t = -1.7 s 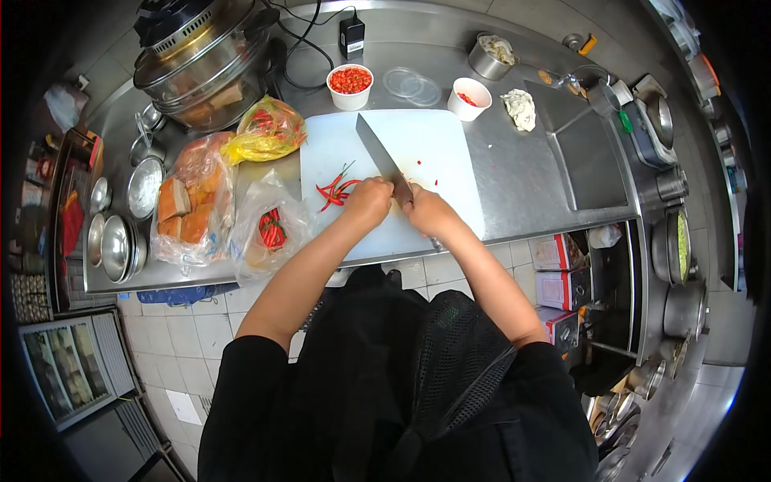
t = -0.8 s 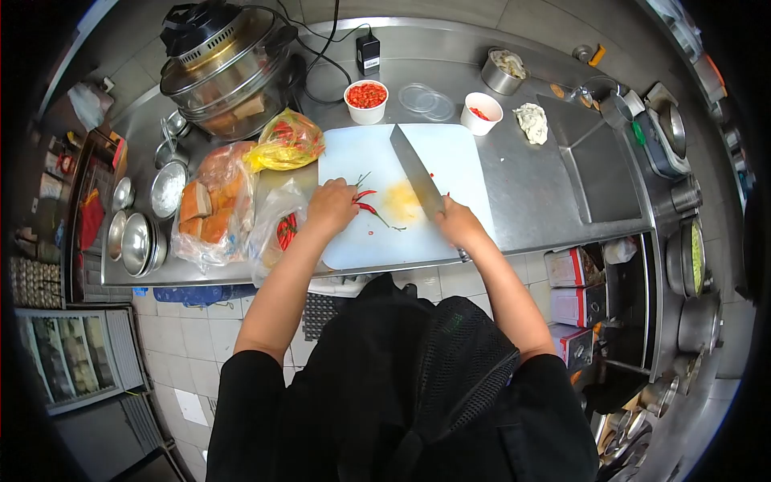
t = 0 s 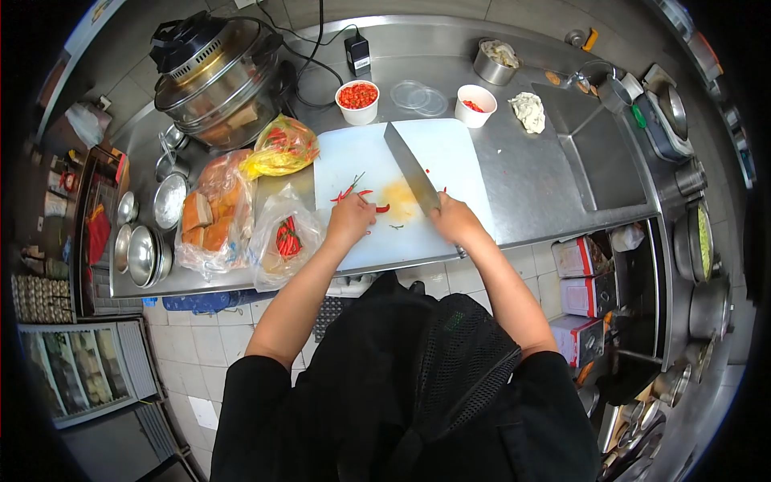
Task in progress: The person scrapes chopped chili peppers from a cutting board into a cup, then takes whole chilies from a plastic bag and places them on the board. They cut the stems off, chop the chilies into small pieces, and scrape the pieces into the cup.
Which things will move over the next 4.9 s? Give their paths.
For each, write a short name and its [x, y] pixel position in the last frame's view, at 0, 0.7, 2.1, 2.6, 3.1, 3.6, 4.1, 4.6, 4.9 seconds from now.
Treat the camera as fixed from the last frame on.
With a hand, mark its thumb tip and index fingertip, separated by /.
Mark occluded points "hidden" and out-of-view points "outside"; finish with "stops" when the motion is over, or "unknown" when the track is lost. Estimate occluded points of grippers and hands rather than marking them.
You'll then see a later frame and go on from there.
bunch of red chilies: [373, 204] [369, 206] [411, 199] stops
left hand: [373, 204]/[366, 212] [344, 201]/[344, 200] [399, 200]/[403, 199] [400, 200]/[404, 199] [399, 199]/[405, 199] [401, 201]/[405, 198] [401, 209]/[398, 201] [394, 202]/[399, 202] [396, 201]/[401, 200]
right hand: [435, 209]/[438, 208] [435, 210]/[439, 207] [430, 216]/[434, 204] [430, 217]/[434, 205] [429, 211]/[430, 199] [426, 206]/[429, 190] [422, 216]/[426, 203] stops

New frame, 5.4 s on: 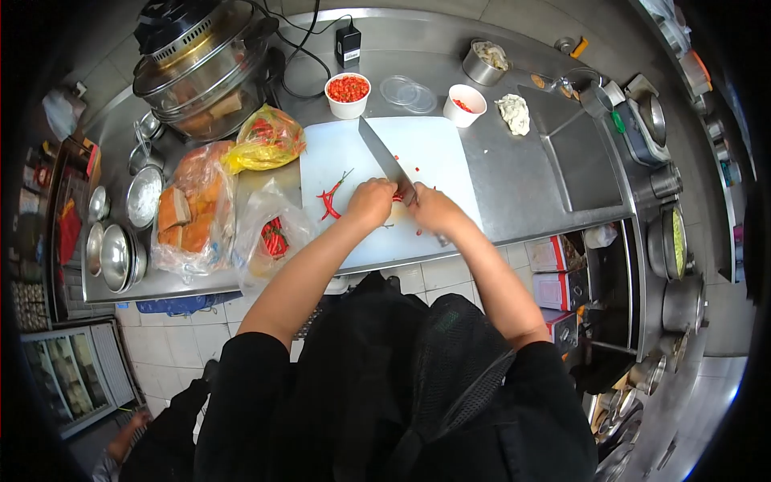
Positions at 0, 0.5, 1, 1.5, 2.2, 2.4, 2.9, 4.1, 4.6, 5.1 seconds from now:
steel cleaver: [390, 166] [390, 169] [390, 169] [390, 170] [388, 172] [390, 171] [408, 176] stops
bunch of red chilies: [329, 201] [329, 201] [329, 201] [329, 201] [329, 201] [329, 201] [329, 201] [335, 196] [360, 203] [363, 206]
left hand: [386, 198]/[389, 197] [388, 199]/[390, 195] [385, 201]/[384, 199] [383, 197]/[388, 196] [385, 197]/[384, 199] [384, 196]/[385, 198] [366, 215]/[373, 213] [335, 204]/[325, 202] [352, 201]/[348, 198] [360, 217]/[351, 206]

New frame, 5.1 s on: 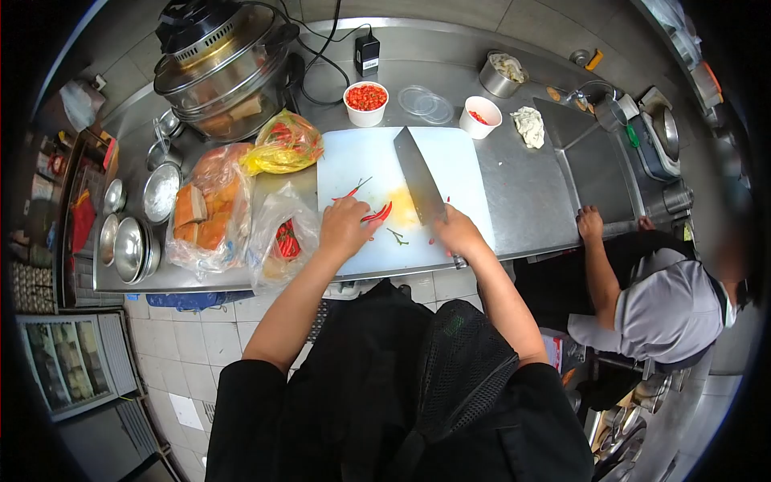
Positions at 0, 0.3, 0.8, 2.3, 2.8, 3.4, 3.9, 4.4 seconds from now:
steel cleaver: [422, 186] [420, 185] [422, 184] [409, 178] stops
bunch of red chilies: [377, 213] [377, 215] [376, 213] [404, 210] stops
left hand: [374, 224]/[366, 212] [359, 193]/[353, 186] [359, 217]/[358, 211] [393, 218]/[393, 213] [397, 218]/[397, 213] [399, 217]/[400, 210] stops
right hand: [436, 220]/[439, 211] [434, 221]/[436, 212] [436, 221]/[437, 212] [431, 214]/[434, 206] [429, 209]/[432, 211] [425, 205]/[431, 211] [426, 210]/[430, 210] [425, 222]/[426, 211]

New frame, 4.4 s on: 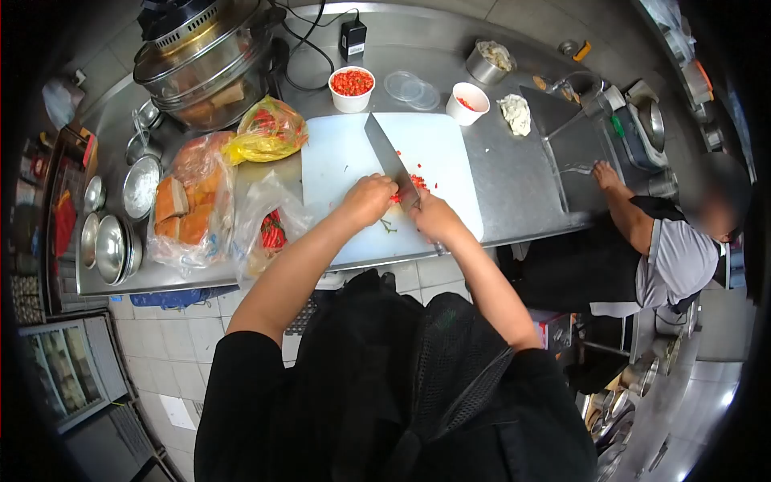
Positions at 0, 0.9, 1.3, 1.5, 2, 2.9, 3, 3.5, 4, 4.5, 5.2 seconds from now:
steel cleaver: [393, 166] [393, 166] [391, 168] [390, 169] [391, 170] [387, 172] [388, 169] [388, 172] [387, 171] [392, 169] [441, 164]
right hand: [414, 209]/[414, 198] [415, 206]/[419, 197] [413, 209]/[415, 201] [411, 209]/[413, 200] [410, 209]/[413, 202] [405, 214]/[409, 211] [409, 209]/[412, 204] [408, 212]/[411, 209] [407, 214]/[410, 207] [408, 208]/[408, 198] [440, 203]/[439, 202]

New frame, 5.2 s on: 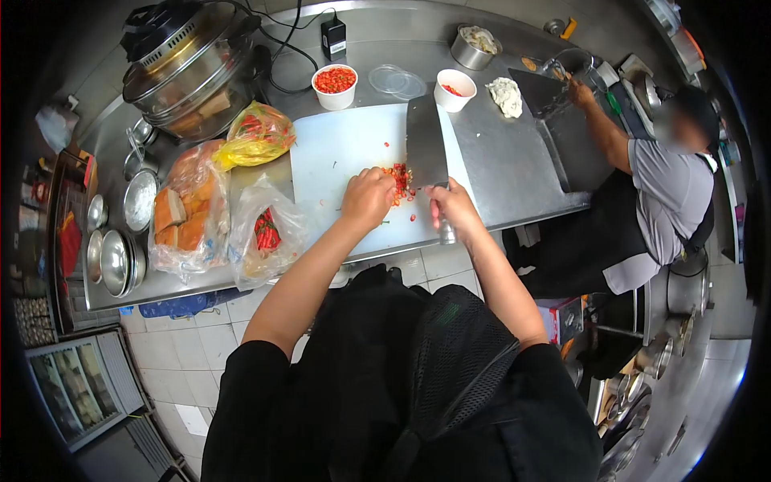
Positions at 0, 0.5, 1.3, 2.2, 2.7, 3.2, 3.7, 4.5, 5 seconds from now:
steel cleaver: [426, 151] [430, 151] [414, 160] [386, 197] [402, 209] [370, 240] [364, 188] [378, 270] [436, 157]
green chili stems: [383, 221] [368, 216] [345, 208] [337, 212] [342, 203] [332, 198] [321, 192] [339, 291] hidden
left hand: [396, 194]/[393, 188] [379, 218]/[374, 214] [343, 183]/[341, 172] [348, 228]/[326, 208] [336, 196]/[330, 180] [341, 181]/[328, 168] [294, 171]/[307, 179] [330, 271]/[343, 276] [295, 307]/[299, 310]
right hand: [428, 190]/[429, 190] [439, 193]/[439, 194] [430, 204]/[429, 203] [421, 230]/[417, 230] [429, 250]/[426, 249] [385, 277]/[386, 275] [400, 258]/[401, 248] [425, 295]/[421, 285] [459, 206]/[457, 182]

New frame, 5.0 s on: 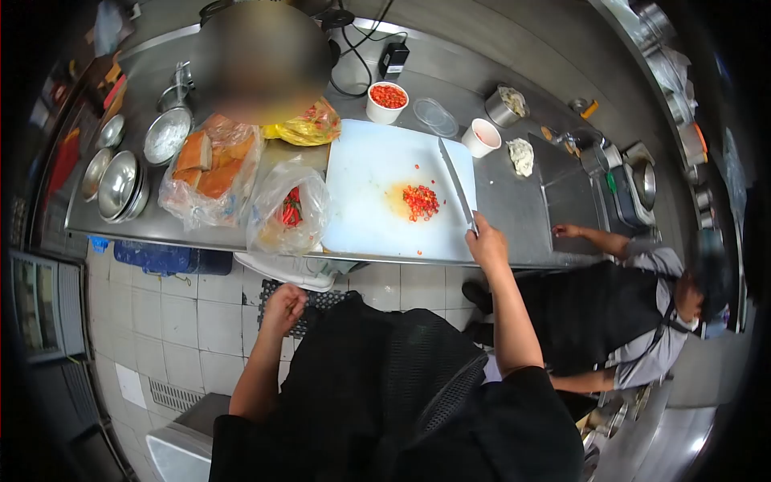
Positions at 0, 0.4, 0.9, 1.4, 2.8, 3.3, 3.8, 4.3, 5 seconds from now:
steel cleaver: [458, 189] [434, 182] stops
clear plastic bag: [289, 208] [289, 208] [289, 208] [289, 208] [360, 185] [358, 187] [367, 180] [357, 128] [282, 216]
small clear bag of chilies: [292, 208] [292, 208] [292, 208] [292, 208] [292, 208] [292, 208] [292, 208] [292, 208] [354, 185]
left hand: [291, 291]/[294, 294] [271, 370]/[278, 373] [256, 479]/[276, 473] outside [301, 204]/[315, 184] [320, 165]/[317, 173] [317, 148]/[317, 145] [298, 69]/[308, 78] [330, 181]/[317, 178]
right hand: [470, 234]/[472, 214] [446, 210]/[451, 197] [344, 214]/[339, 206] [315, 370]/[310, 364] [398, 217]/[396, 200] [385, 164]/[390, 173] [423, 166]/[414, 161] [426, 117]/[417, 121] [387, 162]/[387, 163]

